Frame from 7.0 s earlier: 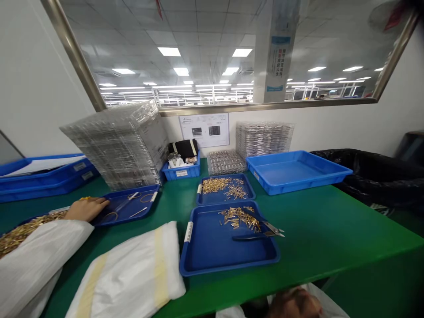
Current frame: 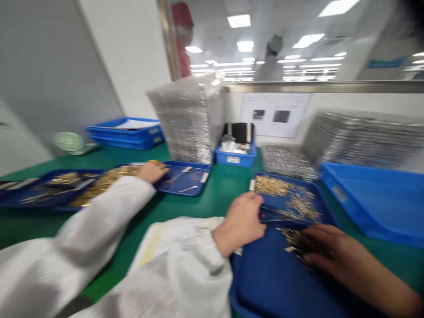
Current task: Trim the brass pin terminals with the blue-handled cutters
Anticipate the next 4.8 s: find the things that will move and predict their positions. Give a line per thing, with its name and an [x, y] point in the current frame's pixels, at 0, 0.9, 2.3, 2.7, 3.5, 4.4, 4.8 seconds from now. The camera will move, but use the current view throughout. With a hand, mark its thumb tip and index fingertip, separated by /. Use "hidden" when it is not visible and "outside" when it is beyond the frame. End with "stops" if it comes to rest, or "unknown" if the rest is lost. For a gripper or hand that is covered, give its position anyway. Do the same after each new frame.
blue-handled cutters: [275, 215] [278, 226] [277, 221] [276, 220] [274, 218] [276, 220] [279, 227]
left hand: [270, 224]/[270, 214] [263, 227]/[281, 214] [260, 223]/[271, 208] unknown
right hand: [304, 246]/[302, 238] [312, 233]/[297, 233] [315, 230]/[312, 233] [316, 239]/[312, 239] [321, 220]/[313, 210] [311, 234]/[303, 237] [312, 238]/[304, 241]

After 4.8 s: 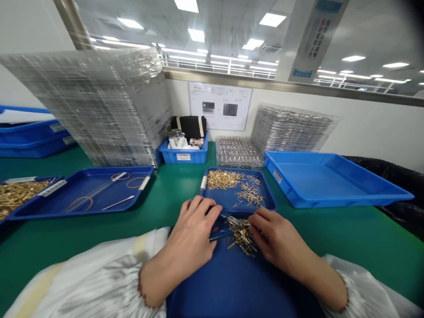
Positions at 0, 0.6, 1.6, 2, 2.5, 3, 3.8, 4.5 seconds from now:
blue-handled cutters: [225, 224] [225, 225] [228, 223] [228, 230] [227, 229] [205, 203] [206, 198] [216, 211]
dark blue tray with white label: [235, 269] [235, 269] [235, 269] [235, 269] [235, 269] [237, 269] [243, 262] [243, 271]
left hand: [210, 229]/[224, 211] [210, 227]/[221, 215] [216, 233]/[225, 213] [218, 235]/[227, 219] [214, 229]/[227, 215] [206, 211]/[204, 202] [209, 206]/[206, 196] [202, 218]/[211, 207]
right hand: [254, 226]/[249, 232] [255, 223]/[249, 226] [259, 221]/[259, 230] [259, 232]/[256, 236] [251, 228]/[252, 234] [279, 216]/[280, 215] [280, 215]/[282, 215] [272, 214]/[271, 216]

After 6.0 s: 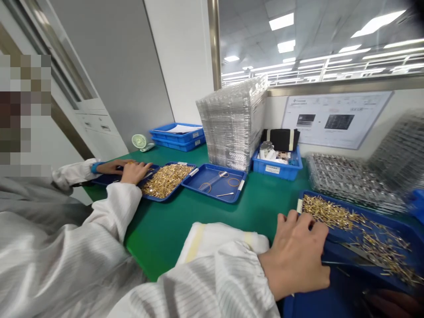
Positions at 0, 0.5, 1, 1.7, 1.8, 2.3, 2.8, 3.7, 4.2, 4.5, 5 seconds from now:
blue-handled cutters: [343, 254] [345, 259] [342, 253] [335, 245] [335, 245] [337, 251] [342, 261] [347, 263] [349, 268] [347, 272] [339, 254]
left hand: [331, 267]/[326, 239] [326, 269]/[329, 240] [320, 259]/[326, 236] [311, 245]/[324, 231] [310, 245]/[323, 231] [309, 243]/[326, 234] [316, 251]/[337, 243] [317, 251]/[340, 245] [325, 260]/[345, 254] [319, 260]/[343, 255] [310, 247]/[330, 237]

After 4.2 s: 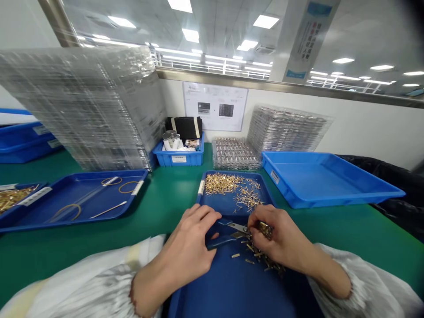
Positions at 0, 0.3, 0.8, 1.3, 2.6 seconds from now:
blue-handled cutters: [227, 231] [226, 234] [222, 223] [221, 223] [224, 230]
left hand: [213, 234]/[224, 221] [208, 238]/[223, 222] [203, 229]/[216, 212] [201, 231]/[215, 212] [207, 234]/[222, 218]
right hand: [257, 231]/[254, 235] [254, 235]/[253, 239] [264, 221]/[258, 208] [254, 226]/[249, 233] [249, 231]/[244, 238]

